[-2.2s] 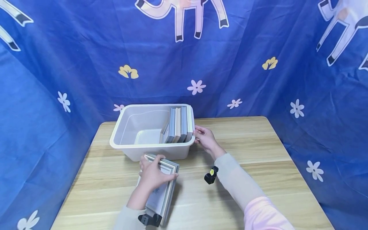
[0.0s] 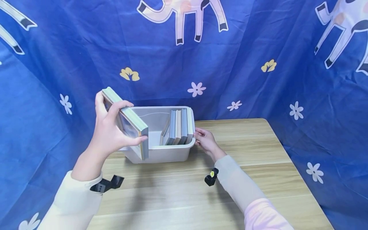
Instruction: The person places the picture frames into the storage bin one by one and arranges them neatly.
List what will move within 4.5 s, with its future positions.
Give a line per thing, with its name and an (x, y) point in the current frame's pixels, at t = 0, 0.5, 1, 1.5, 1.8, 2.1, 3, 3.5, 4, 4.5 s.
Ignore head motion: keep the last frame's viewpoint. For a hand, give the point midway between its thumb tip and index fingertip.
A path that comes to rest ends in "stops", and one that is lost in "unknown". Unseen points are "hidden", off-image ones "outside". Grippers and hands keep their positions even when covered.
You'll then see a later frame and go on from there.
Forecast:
light blue picture frame: (127, 125) (136, 113) (146, 117) (151, 124) (153, 126) (155, 127) (163, 128) (164, 128) stops
left hand: (128, 122) (136, 118) (143, 121) (146, 128) (148, 131) (149, 133) (155, 133) (157, 132) stops

